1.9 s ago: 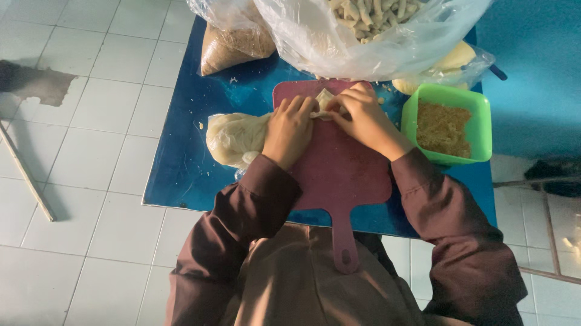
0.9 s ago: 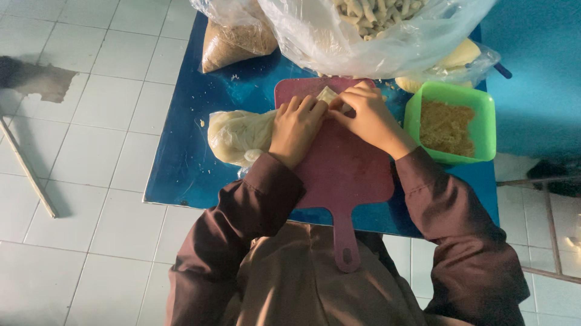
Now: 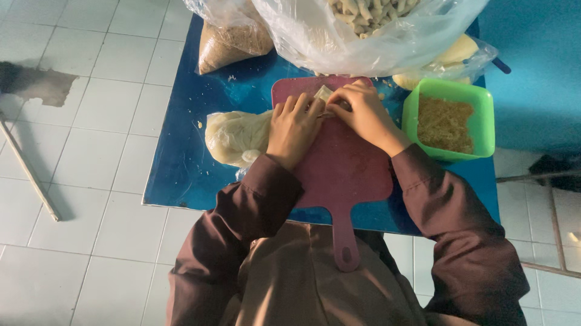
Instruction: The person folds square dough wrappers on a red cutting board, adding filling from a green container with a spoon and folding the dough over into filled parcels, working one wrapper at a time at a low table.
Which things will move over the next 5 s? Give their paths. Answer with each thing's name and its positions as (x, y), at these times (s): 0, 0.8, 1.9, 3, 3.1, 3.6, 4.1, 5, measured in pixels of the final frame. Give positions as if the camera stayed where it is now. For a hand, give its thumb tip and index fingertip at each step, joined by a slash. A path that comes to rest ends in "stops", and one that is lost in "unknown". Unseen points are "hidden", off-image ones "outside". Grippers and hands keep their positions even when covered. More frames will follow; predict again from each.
left hand: (321, 119)/(321, 106) (324, 118)/(324, 109) (314, 111)/(319, 101) (320, 106)/(320, 98) (321, 103)/(320, 99) (323, 107)/(321, 99) (323, 103)/(322, 97) (324, 133)/(330, 111)
right hand: (328, 110)/(333, 104) (329, 107)/(331, 102) (328, 106)/(330, 100) (329, 108)/(330, 101) (331, 107)/(330, 100) (343, 88)/(339, 81) (329, 110)/(332, 102) (331, 97)/(333, 94)

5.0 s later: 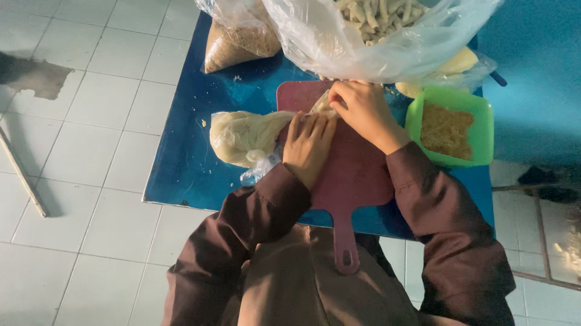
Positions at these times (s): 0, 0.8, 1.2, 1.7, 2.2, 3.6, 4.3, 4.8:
pale dough wrapper: (326, 97) (325, 96) (328, 95) (335, 84) (394, 3) hidden hidden hidden
left hand: (325, 137)/(331, 116) (324, 136)/(331, 116) (325, 137)/(332, 121) (325, 136)/(332, 121) (326, 134)/(333, 120) (321, 114)/(314, 109) (323, 117)/(318, 108) (318, 116)/(315, 112)
right hand: (333, 102)/(335, 99) (332, 108)/(335, 100) (331, 97)/(333, 93) (341, 88)/(342, 79) (443, 41)/(456, 9) (443, 131)/(443, 125) (361, 111)/(362, 106) (337, 112)/(334, 106)

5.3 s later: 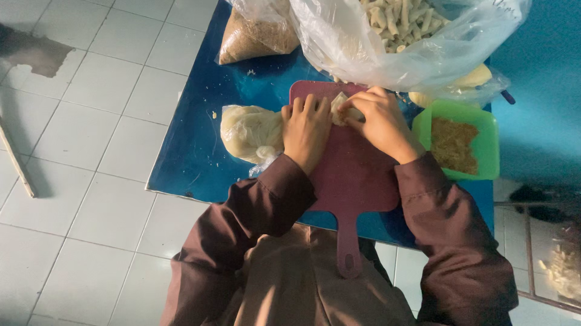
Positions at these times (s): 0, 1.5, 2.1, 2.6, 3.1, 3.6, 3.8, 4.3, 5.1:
left hand: (328, 116)/(326, 108) (339, 116)/(340, 112) (340, 116)/(338, 110) (340, 117)/(339, 110) (334, 121)/(341, 113) (338, 105)/(333, 103) stops
right hand: (347, 120)/(344, 110) (357, 115)/(362, 111) (358, 111)/(362, 109) (348, 110)/(348, 102) (349, 116)/(348, 109) (349, 115)/(346, 111) (343, 114)/(346, 110) stops

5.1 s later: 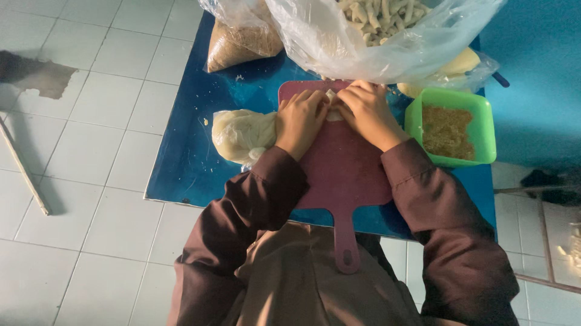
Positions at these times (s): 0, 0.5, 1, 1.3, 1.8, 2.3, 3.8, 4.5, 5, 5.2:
pale dough wrapper: (331, 97) (330, 96) (331, 93) (330, 95) (327, 91) (335, 82) hidden hidden hidden hidden
pale dough wrapper: hidden hidden hidden hidden (334, 108) (334, 108) (338, 118) (327, 138) stops
left hand: (328, 104)/(326, 101) (328, 108)/(329, 98) (320, 109)/(328, 89) (320, 106)/(328, 87) (315, 115)/(319, 110) (317, 117)/(320, 112) (327, 128)/(331, 122) (307, 151)/(308, 135) (312, 146)/(303, 147) (315, 147)/(307, 147)
right hand: (338, 109)/(338, 104) (335, 102)/(335, 96) (334, 102)/(335, 95) (338, 100)/(334, 91) (332, 91)/(332, 85) (341, 82)/(344, 76) (421, 130)/(422, 123) (439, 126)/(441, 122) (331, 133)/(331, 129) (327, 144)/(328, 137)

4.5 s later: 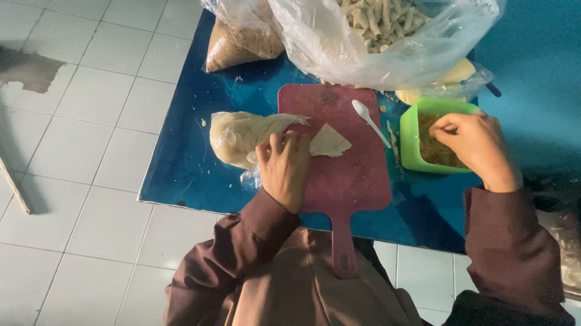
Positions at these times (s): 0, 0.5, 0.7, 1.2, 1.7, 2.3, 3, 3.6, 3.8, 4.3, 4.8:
left hand: (304, 154)/(306, 138) (308, 149)/(300, 150) (312, 150)/(304, 150) (315, 147)/(306, 146) (320, 144)/(313, 143) (326, 147)/(321, 139) (320, 154)/(323, 132) (313, 163)/(325, 145) (316, 158)/(324, 145) (316, 156)/(314, 145) (317, 143)/(318, 138)
right hand: (434, 133)/(435, 129) (328, 137)/(329, 133) (324, 148)/(325, 141) (336, 146)/(331, 140) (334, 144)/(337, 138) (348, 147)/(353, 140) (333, 144)/(333, 136) (338, 153)/(331, 146) (338, 156)/(332, 149) (330, 151)/(329, 144) (332, 148)/(330, 142)

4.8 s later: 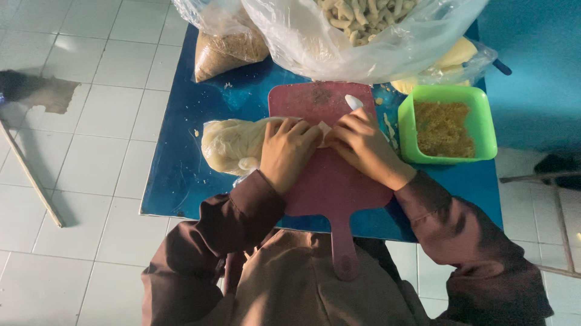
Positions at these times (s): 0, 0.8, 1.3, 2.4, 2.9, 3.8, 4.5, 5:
pale dough wrapper: (324, 133) (323, 130) (322, 127) (320, 117) hidden hidden hidden hidden
stack of yellowish dough wrappers: (458, 53) (458, 53) (458, 53) (458, 53) (458, 53) (450, 69) (319, 100) (328, 184)
left hand: (316, 141)/(317, 136) (314, 143)/(319, 132) (313, 142)/(316, 125) (249, 146)/(260, 114) (248, 155)/(263, 123) (315, 148)/(327, 116) (316, 125)/(322, 90) (284, 129)/(302, 112)
right hand: (332, 145)/(329, 139) (332, 140)/(329, 135) (328, 137)/(324, 129) (321, 122)/(322, 115) outside (463, 68)/(474, 41) (332, 115)/(328, 107) (336, 179)/(331, 164)

